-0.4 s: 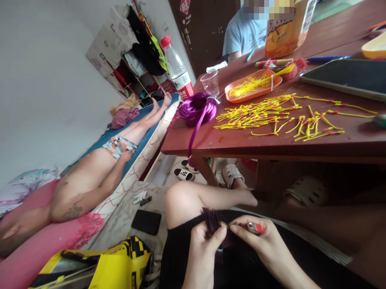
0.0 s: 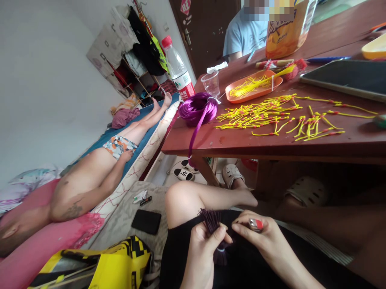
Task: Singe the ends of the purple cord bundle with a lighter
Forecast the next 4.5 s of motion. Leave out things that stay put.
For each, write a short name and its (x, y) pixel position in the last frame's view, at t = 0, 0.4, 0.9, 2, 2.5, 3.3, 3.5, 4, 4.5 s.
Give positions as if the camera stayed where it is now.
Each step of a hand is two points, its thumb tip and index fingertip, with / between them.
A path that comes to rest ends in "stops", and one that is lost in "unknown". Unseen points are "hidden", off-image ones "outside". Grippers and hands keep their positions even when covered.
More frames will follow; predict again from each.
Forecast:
lighter with red button: (256, 225) (255, 218) (252, 230) (244, 222) (242, 223) stops
left hand: (226, 225)/(229, 235) (220, 225)/(223, 231) (240, 233)/(240, 234) (229, 228)/(231, 239) (231, 229)/(232, 241) (231, 230)/(233, 239) (230, 230)/(232, 238) (229, 231)/(230, 237) (226, 229)/(229, 236)
right hand: (232, 224)/(233, 232) (236, 220)/(234, 215) (229, 228)/(234, 237) (241, 209)/(253, 234) (239, 212)/(254, 235) (239, 212)/(254, 236) (238, 212)/(254, 235) (240, 212)/(255, 235) (240, 214)/(252, 238)

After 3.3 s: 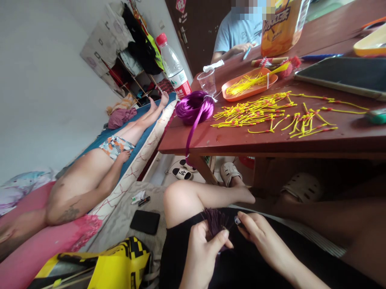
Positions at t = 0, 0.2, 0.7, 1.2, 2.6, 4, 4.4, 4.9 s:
lighter with red button: (239, 222) (239, 222) (239, 222) (239, 223) (239, 223) (254, 219) (257, 217) (248, 223)
left hand: (228, 228)/(230, 236) (228, 228)/(230, 236) (227, 229)/(228, 235) (224, 227)/(227, 234) (235, 235)/(234, 239) (229, 226)/(232, 240) (230, 227)/(231, 235) (236, 230)/(237, 235)
right hand: (236, 210)/(251, 233) (236, 209)/(251, 232) (237, 209)/(253, 232) (237, 212)/(249, 235) (236, 210)/(251, 234) (231, 222)/(232, 225) (233, 219)/(235, 223) (228, 226)/(229, 223)

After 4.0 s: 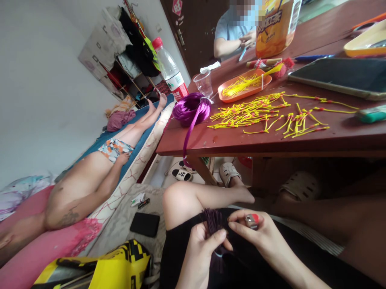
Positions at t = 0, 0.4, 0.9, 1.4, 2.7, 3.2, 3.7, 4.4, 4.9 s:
lighter with red button: (252, 220) (254, 218) (246, 223) (243, 225) (250, 220) (243, 210) (239, 223) stops
left hand: (227, 227)/(230, 241) (228, 228)/(229, 236) (233, 231)/(234, 236) (219, 223)/(223, 228) (226, 224)/(228, 234) (224, 224)/(226, 240) (223, 227)/(226, 242) (224, 229)/(227, 239) (226, 231)/(230, 238)
right hand: (228, 223)/(230, 227) (230, 220)/(232, 224) (226, 227)/(227, 225) (231, 227)/(236, 236) (225, 223)/(231, 230) (242, 205)/(237, 222) (236, 211)/(251, 237) stops

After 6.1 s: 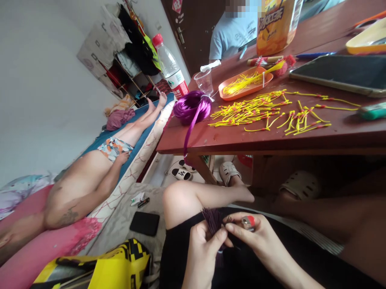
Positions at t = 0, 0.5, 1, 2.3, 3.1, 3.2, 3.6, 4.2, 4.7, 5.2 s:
lighter with red button: (248, 222) (252, 215) (250, 220) (240, 221) (245, 221) (249, 222) (251, 217) (249, 222) (252, 214) (249, 220)
left hand: (226, 225)/(229, 233) (224, 223)/(227, 234) (232, 228)/(234, 233) (223, 222)/(226, 239) (224, 224)/(226, 229) (225, 224)/(226, 226) (224, 225)/(223, 220) (227, 226)/(228, 231) (223, 223)/(224, 237) (227, 226)/(227, 232)
right hand: (225, 227)/(225, 226) (231, 217)/(232, 217) (226, 225)/(232, 230) (238, 211)/(251, 233) (229, 221)/(231, 228) (227, 224)/(231, 229) (231, 219)/(234, 215) (225, 224)/(228, 229) (235, 213)/(238, 224) (226, 225)/(229, 229)

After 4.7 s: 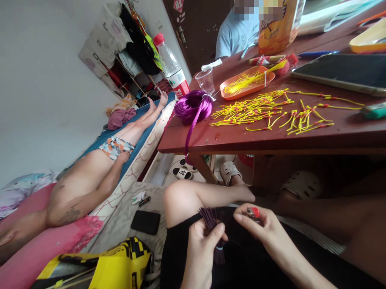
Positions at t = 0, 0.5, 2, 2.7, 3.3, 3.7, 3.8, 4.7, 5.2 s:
lighter with red button: (253, 213) (250, 219) (238, 221) (238, 219) (238, 221) (245, 211) (244, 213) (244, 218) (249, 218)
left hand: (224, 222)/(225, 235) (228, 225)/(228, 231) (222, 222)/(224, 236) (226, 225)/(227, 241) (225, 226)/(228, 235) (224, 224)/(225, 235) (225, 223)/(226, 230) (232, 225)/(232, 231) (229, 225)/(229, 232)
right hand: (237, 212)/(239, 223) (227, 223)/(230, 228) (237, 210)/(249, 235) (238, 210)/(246, 233) (236, 211)/(245, 235) (240, 206)/(238, 225) (232, 217)/(231, 223) (227, 223)/(229, 225) (228, 221)/(230, 228)

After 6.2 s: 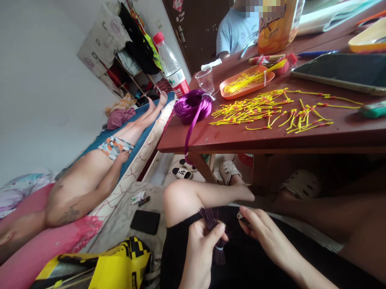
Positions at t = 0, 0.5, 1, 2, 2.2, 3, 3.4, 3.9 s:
dark purple cord bundle: (213, 227) (214, 227) (215, 227) (217, 229) (217, 229) (220, 231) stops
left hand: (223, 223)/(225, 233) (225, 223)/(226, 234) (226, 223)/(227, 231) (228, 228)/(229, 240) (228, 228)/(229, 242) (235, 235)/(234, 247) (236, 238)/(235, 249) (240, 239)/(237, 249)
right hand: (239, 205)/(250, 230) (238, 207)/(251, 230) (231, 217)/(233, 225) (237, 208)/(252, 231) (236, 209)/(252, 231) (236, 210)/(252, 233) (238, 209)/(251, 232) (238, 208)/(245, 232)

